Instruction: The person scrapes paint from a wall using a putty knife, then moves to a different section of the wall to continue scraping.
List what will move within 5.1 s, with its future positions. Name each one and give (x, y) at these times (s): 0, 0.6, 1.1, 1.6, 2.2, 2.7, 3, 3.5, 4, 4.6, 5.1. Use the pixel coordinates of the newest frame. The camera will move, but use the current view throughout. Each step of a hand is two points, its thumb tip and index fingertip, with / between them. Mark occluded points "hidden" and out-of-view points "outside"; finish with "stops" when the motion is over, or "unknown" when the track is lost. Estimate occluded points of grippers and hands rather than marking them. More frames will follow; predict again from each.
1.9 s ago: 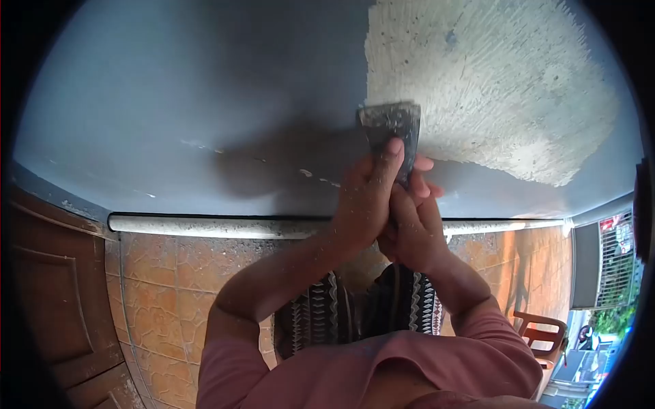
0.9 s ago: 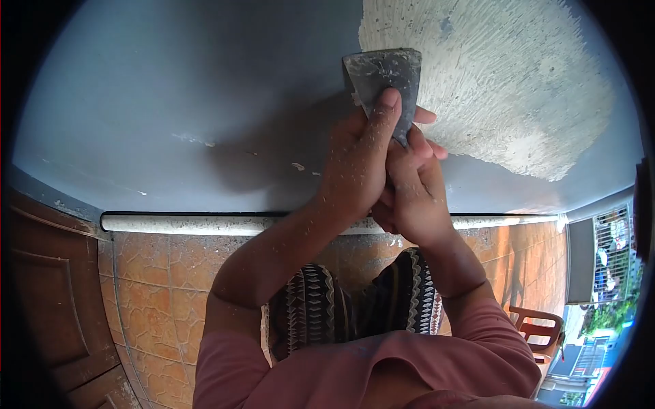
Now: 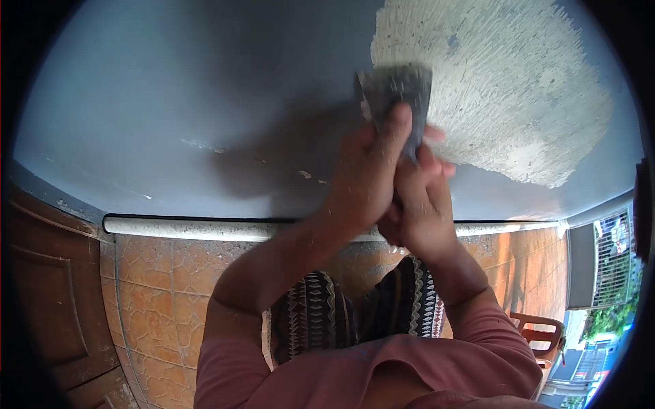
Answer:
metal putty knife: (399, 110) (406, 123) (402, 102) (399, 128) (399, 127) (409, 91) (408, 94) (392, 136) (395, 130) (400, 130) (386, 108)
left hand: (397, 101)/(431, 136) (408, 119)/(431, 150) (402, 104)/(431, 135) (403, 121)/(430, 154) (403, 114)/(431, 150) (406, 82)/(441, 126) (410, 96)/(443, 136) (391, 131)/(423, 162) (394, 126)/(426, 159) (399, 121)/(429, 156) (386, 107)/(422, 143)
right hand: (396, 164)/(375, 165) (400, 178)/(381, 174) (396, 156)/(377, 154) (397, 171)/(378, 170) (396, 173)/(377, 164) (411, 141)/(382, 144) (407, 149)/(383, 152) (386, 186)/(371, 185) (389, 170)/(375, 162) (399, 171)/(382, 172) (377, 175)/(366, 168)

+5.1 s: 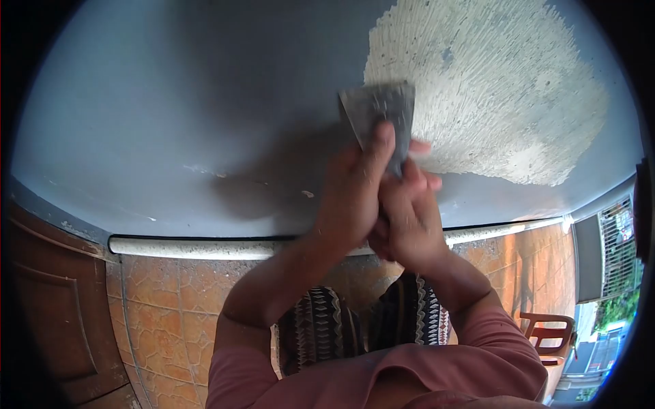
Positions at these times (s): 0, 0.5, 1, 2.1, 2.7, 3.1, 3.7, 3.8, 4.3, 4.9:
metal putty knife: (384, 127) (394, 150) (398, 144) (392, 129) (397, 104) (392, 91) (396, 72) (406, 109) (399, 90) (407, 103)
left hand: (383, 128)/(422, 159) (394, 145)/(427, 175) (395, 136)/(430, 167) (393, 120)/(426, 159) (397, 97)/(434, 140) (392, 81)/(432, 129) (391, 64)/(434, 110) (404, 103)/(439, 145) (401, 77)/(438, 125) (400, 89)/(436, 131)
right hand: (378, 195)/(367, 188) (386, 201)/(369, 201) (391, 190)/(374, 193) (381, 182)/(370, 187) (394, 153)/(375, 151) (396, 145)/(371, 158) (397, 154)/(377, 157) (402, 170)/(378, 172) (395, 148)/(374, 150) (397, 160)/(376, 168)

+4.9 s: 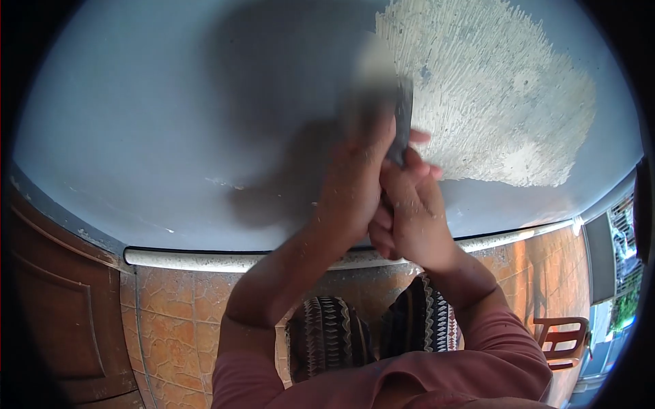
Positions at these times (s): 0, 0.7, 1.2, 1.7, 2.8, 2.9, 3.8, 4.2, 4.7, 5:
metal putty knife: (392, 117) (398, 88) (403, 105) (401, 126) (395, 56) (409, 95) (419, 74) (376, 138) (408, 176) (397, 180)
left hand: (383, 106)/(421, 139) (385, 77)/(428, 114) (394, 93)/(430, 130) (389, 109)/(422, 137) (392, 55)/(431, 98) (408, 80)/(443, 126) (398, 64)/(435, 97) (306, 170)/(324, 170) (400, 190)/(431, 183) (393, 191)/(421, 199)
right hand: (387, 165)/(371, 174) (386, 148)/(368, 152) (392, 159)/(379, 163) (390, 172)/(380, 198) (393, 118)/(372, 126) (400, 156)/(381, 178) (416, 149)/(395, 154) (392, 187)/(394, 189) (420, 212)/(415, 219) (406, 227)/(406, 227)

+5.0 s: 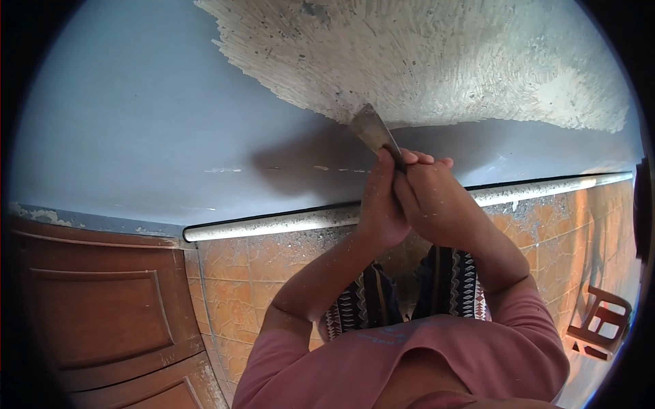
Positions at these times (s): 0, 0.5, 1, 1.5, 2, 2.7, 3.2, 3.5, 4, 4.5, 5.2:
metal putty knife: (378, 136) (363, 134) (339, 137) (355, 135) (368, 135) (381, 134) (376, 135) (375, 135) (359, 132) (358, 129) (373, 137)
left hand: (372, 151)/(409, 157) (363, 154)/(402, 165) (342, 154)/(374, 156) (352, 154)/(393, 169) (368, 152)/(406, 167) (372, 148)/(413, 161) (363, 147)/(400, 164) (362, 146)/(401, 163) (343, 144)/(384, 160) (347, 141)/(388, 161) (361, 147)/(400, 166)
right hand: (396, 192)/(402, 189) (392, 192)/(392, 190) (377, 180)/(371, 165) (378, 187)/(370, 186) (388, 185)/(382, 179) (402, 193)/(401, 195) (386, 189)/(388, 192) (390, 190)/(390, 195) (374, 186)/(375, 193) (372, 184)/(362, 184) (380, 191)/(384, 198)

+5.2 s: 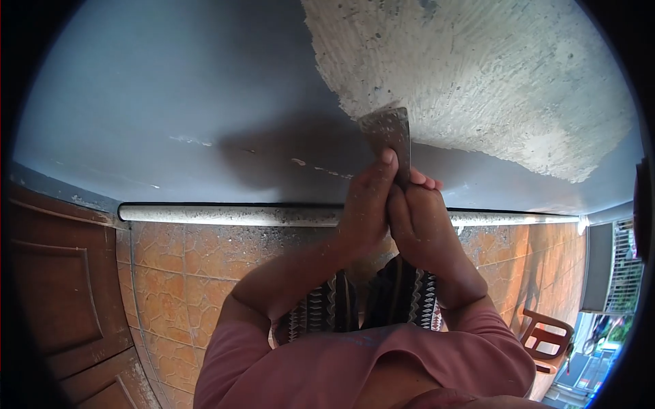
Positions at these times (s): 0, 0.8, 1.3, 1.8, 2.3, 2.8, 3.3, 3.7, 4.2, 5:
metal putty knife: (391, 142) (390, 143) (372, 133) (378, 144) (381, 144) (373, 135) (360, 118) (370, 137) (368, 135) (302, 130)
left hand: (377, 148)/(412, 177) (376, 148)/(411, 175) (357, 134)/(397, 163) (368, 144)/(401, 180) (373, 143)/(404, 177) (363, 139)/(396, 172) (352, 121)/(389, 152) (361, 140)/(399, 171) (355, 133)/(392, 168) (295, 142)/(315, 146)
right hand: (386, 198)/(385, 206) (388, 193)/(384, 202) (376, 190)/(373, 198) (370, 202)/(366, 210) (377, 203)/(371, 209) (370, 191)/(366, 202) (366, 176)/(362, 184) (382, 192)/(375, 208) (377, 185)/(368, 188) (307, 157)/(308, 157)

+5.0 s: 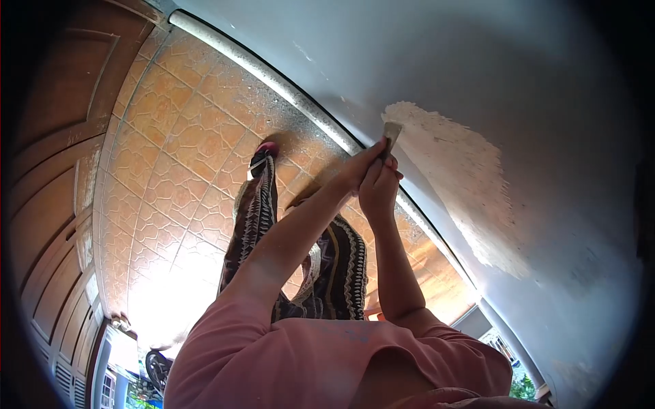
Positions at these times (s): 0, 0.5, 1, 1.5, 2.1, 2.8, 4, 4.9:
metal putty knife: (390, 139) (420, 160) (461, 184) (523, 352) outside (517, 394) (527, 368) (545, 368)
left hand: (378, 138)/(386, 161) (371, 154)/(397, 164) (314, 205)/(345, 204) (430, 316)/(420, 285) unknown
right hand: (375, 164)/(375, 154) (401, 184)/(402, 181) (462, 209)/(465, 213) (508, 364)/(510, 357) outside (499, 404)/(502, 400) (524, 369)/(530, 366) (533, 372)/(540, 372)

